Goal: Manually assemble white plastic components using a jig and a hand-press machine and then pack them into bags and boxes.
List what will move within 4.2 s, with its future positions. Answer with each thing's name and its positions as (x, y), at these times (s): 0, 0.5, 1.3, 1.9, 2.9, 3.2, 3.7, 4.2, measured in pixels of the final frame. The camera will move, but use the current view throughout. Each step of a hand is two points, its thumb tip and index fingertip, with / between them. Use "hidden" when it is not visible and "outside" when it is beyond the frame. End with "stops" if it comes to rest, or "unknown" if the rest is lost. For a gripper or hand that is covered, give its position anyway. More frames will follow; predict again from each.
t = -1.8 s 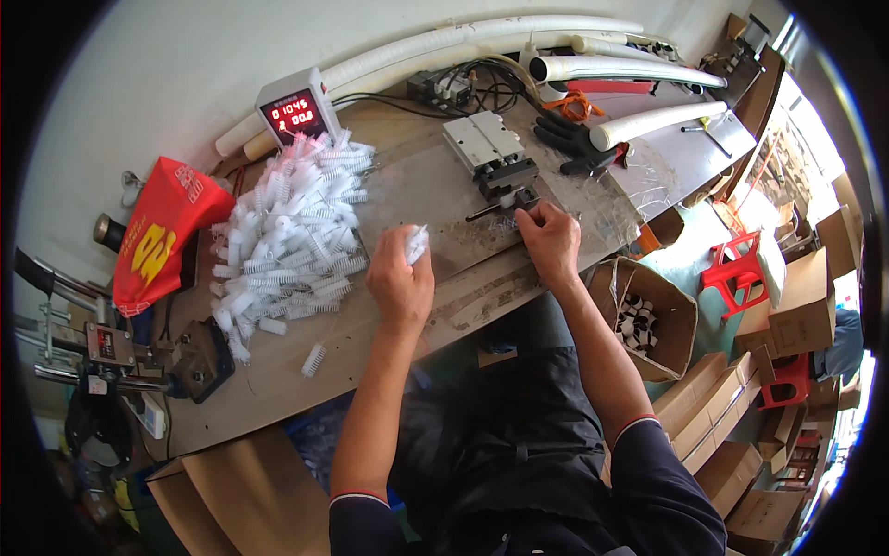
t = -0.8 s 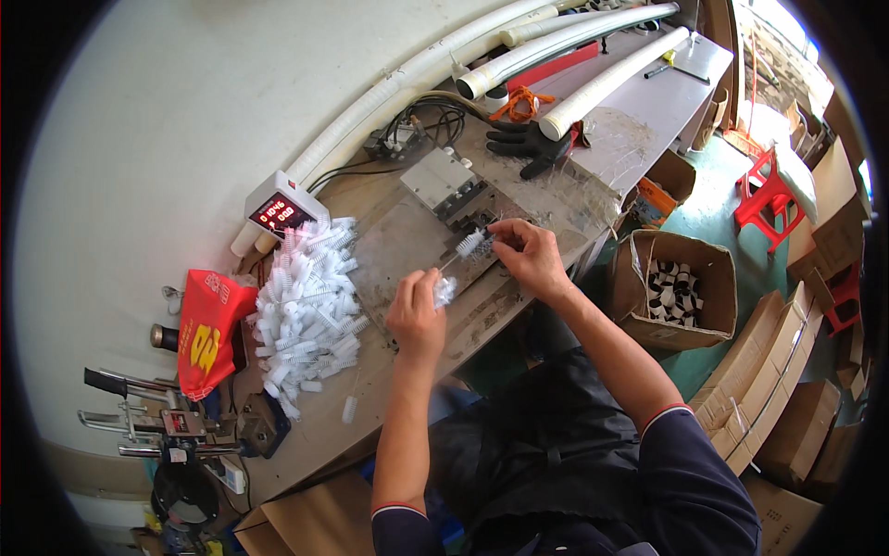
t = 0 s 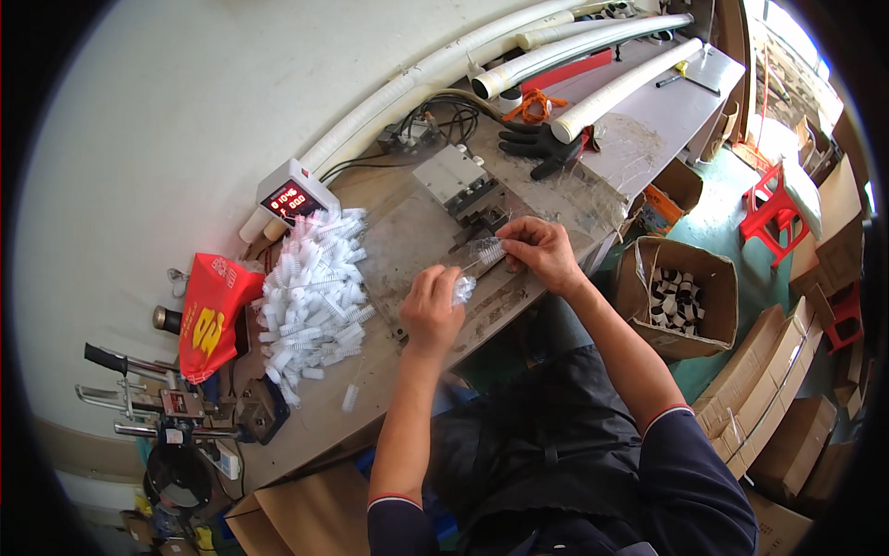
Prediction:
bunch of white bristle brushes: (463, 289) (495, 263) (392, 355) (414, 273) (413, 254) (408, 255) (409, 254) (422, 258)
white bristle brush: (350, 398) (350, 398) (427, 322) (482, 265) (495, 229) stops
left hand: (449, 288)/(457, 269) (475, 282)/(477, 259) (378, 362)/(375, 348) (431, 268)/(421, 264) (419, 249)/(412, 252) (415, 250)/(407, 250) (417, 252)/(407, 249) (427, 258)/(419, 255)
right hand: (504, 244)/(498, 237) (508, 242)/(503, 233) (468, 284)/(465, 276) (503, 282)/(509, 280) (511, 244)/(519, 247) (511, 244)/(519, 246) (512, 243)/(519, 243) (499, 235)/(511, 243)

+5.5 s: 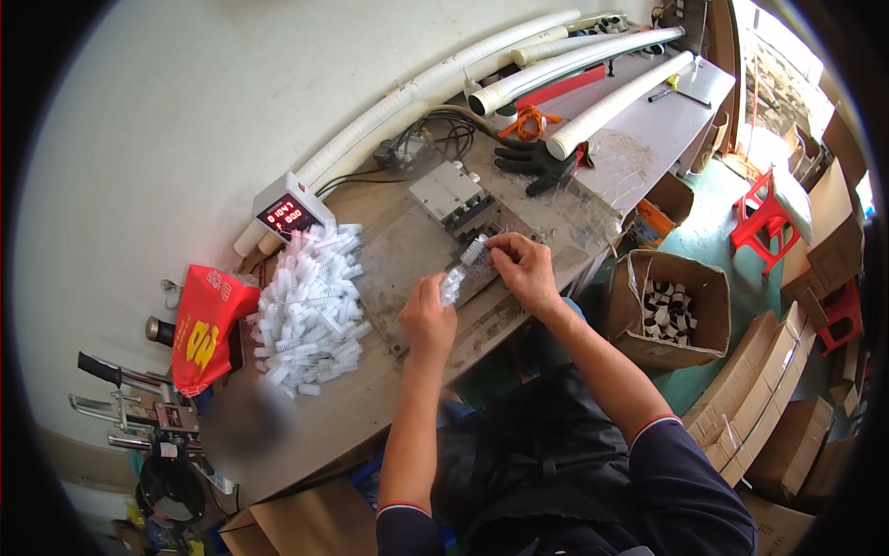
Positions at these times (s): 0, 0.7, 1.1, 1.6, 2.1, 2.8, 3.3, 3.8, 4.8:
bunch of white bristle brushes: (451, 285) (459, 292) (464, 294) (472, 299) (485, 284) (338, 369) (315, 368) (445, 332) (389, 277)
white bristle brush: (474, 250) (481, 259) (481, 261) (486, 267) (490, 265) hidden hidden hidden hidden
white bristle brush: hidden hidden hidden hidden hidden hidden hidden (459, 297) (487, 251)
left hand: (444, 292)/(443, 277) (447, 295)/(452, 280) (447, 296)/(453, 279) (454, 304)/(463, 285) (466, 296)/(471, 277) (337, 376)/(331, 358) (325, 363)/(315, 359) (469, 330)/(463, 323) (399, 276)/(391, 275)
right hand: (496, 252)/(490, 246) (495, 254)/(489, 252) (496, 255)/(491, 253) (496, 259)/(495, 259) (499, 258)/(497, 257) (526, 233)/(520, 234) (586, 229)/(585, 219) (468, 316)/(462, 311) (499, 262)/(506, 262)

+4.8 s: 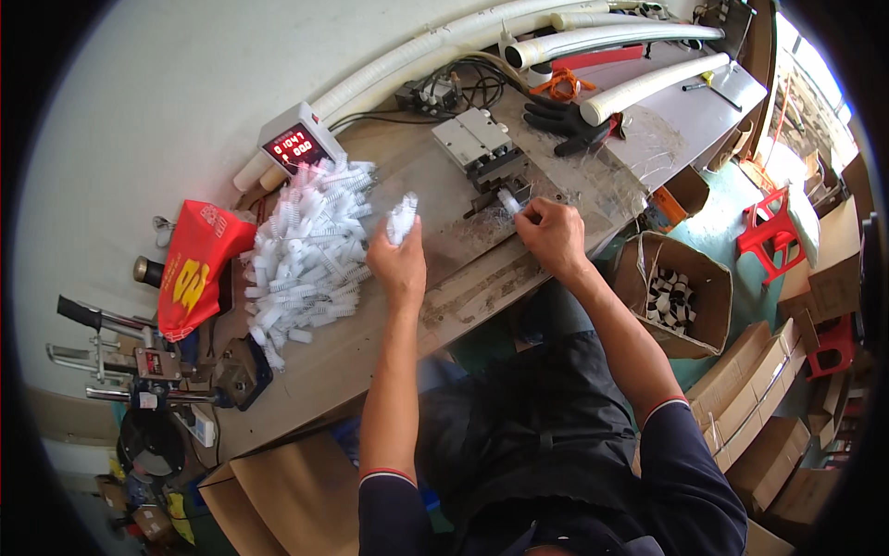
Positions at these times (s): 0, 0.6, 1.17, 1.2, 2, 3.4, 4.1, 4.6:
bunch of white bristle brushes: (401, 218) (413, 215) (417, 223) (419, 223) (479, 219) (320, 396) hidden hidden
white bristle brush: (508, 203) (515, 194) (509, 190) (508, 190) (500, 197) (515, 202) (346, 381) (255, 388)
left hand: (413, 218)/(404, 216) (421, 215)/(412, 218) (426, 221)/(415, 224) (426, 223)/(416, 225) (467, 234)/(466, 211) (319, 398)/(305, 389) (323, 418)/(317, 399) (264, 397)/(270, 387)
right hand: (521, 216)/(526, 218) (526, 207)/(532, 210) (519, 200)/(529, 206) (518, 201)/(528, 207) (515, 199)/(524, 209) (526, 189)/(518, 189) (344, 371)/(339, 370) (257, 362)/(247, 337)

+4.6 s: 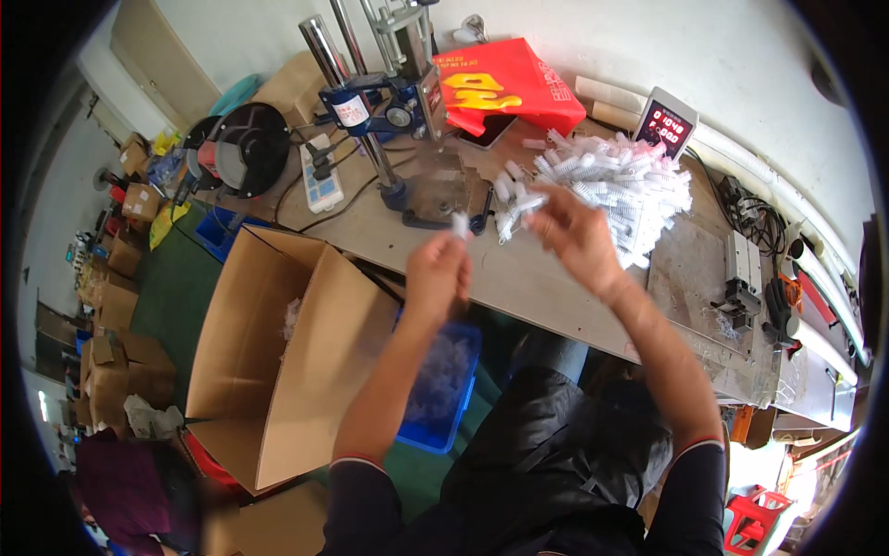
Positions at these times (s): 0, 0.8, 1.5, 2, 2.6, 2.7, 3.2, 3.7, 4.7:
white bristle brush: (460, 227) (453, 183) (450, 185) (449, 187) (449, 186) (447, 182) (445, 188) (479, 241) (523, 359)
hand-press lever with black grip: hidden hidden (543, 56) (531, 117) (522, 122) (514, 124) (538, 76) outside outside
left hand: (462, 242)/(472, 241) (451, 190)/(458, 198) (452, 193)/(458, 194) (449, 191)/(454, 192) (444, 188)/(451, 189) (447, 183)/(454, 183) (442, 199)/(450, 199) (471, 244)/(485, 251) (518, 356)/(525, 370)
right hand: (528, 221)/(533, 193) outside (563, 38)/(565, 56) (541, 125)/(552, 134) (530, 143)/(543, 142) (528, 135)/(535, 132) (574, 98)/(576, 74) (548, 252)/(540, 238) (530, 338)/(528, 347)

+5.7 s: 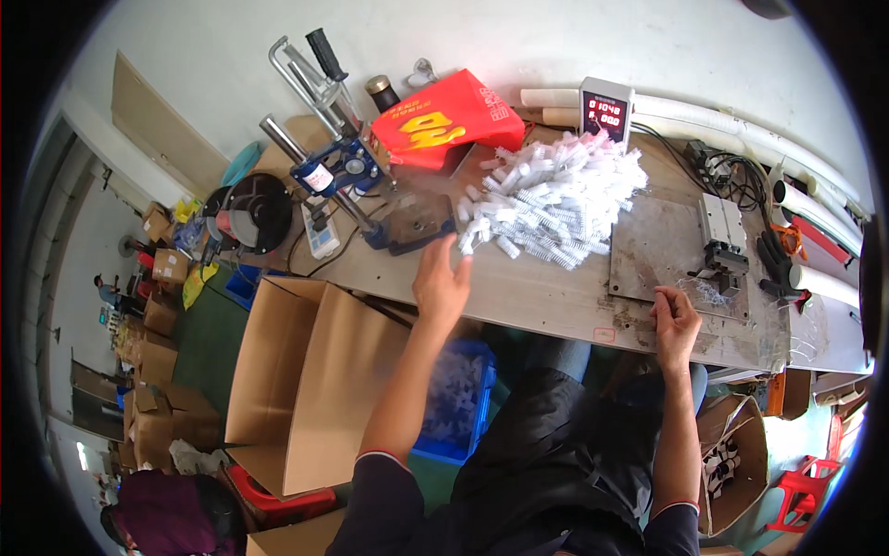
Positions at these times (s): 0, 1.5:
left hand: (465, 259)/(457, 245) (571, 272)/(572, 261)
right hand: (660, 297)/(657, 292) (627, 278)/(635, 256)

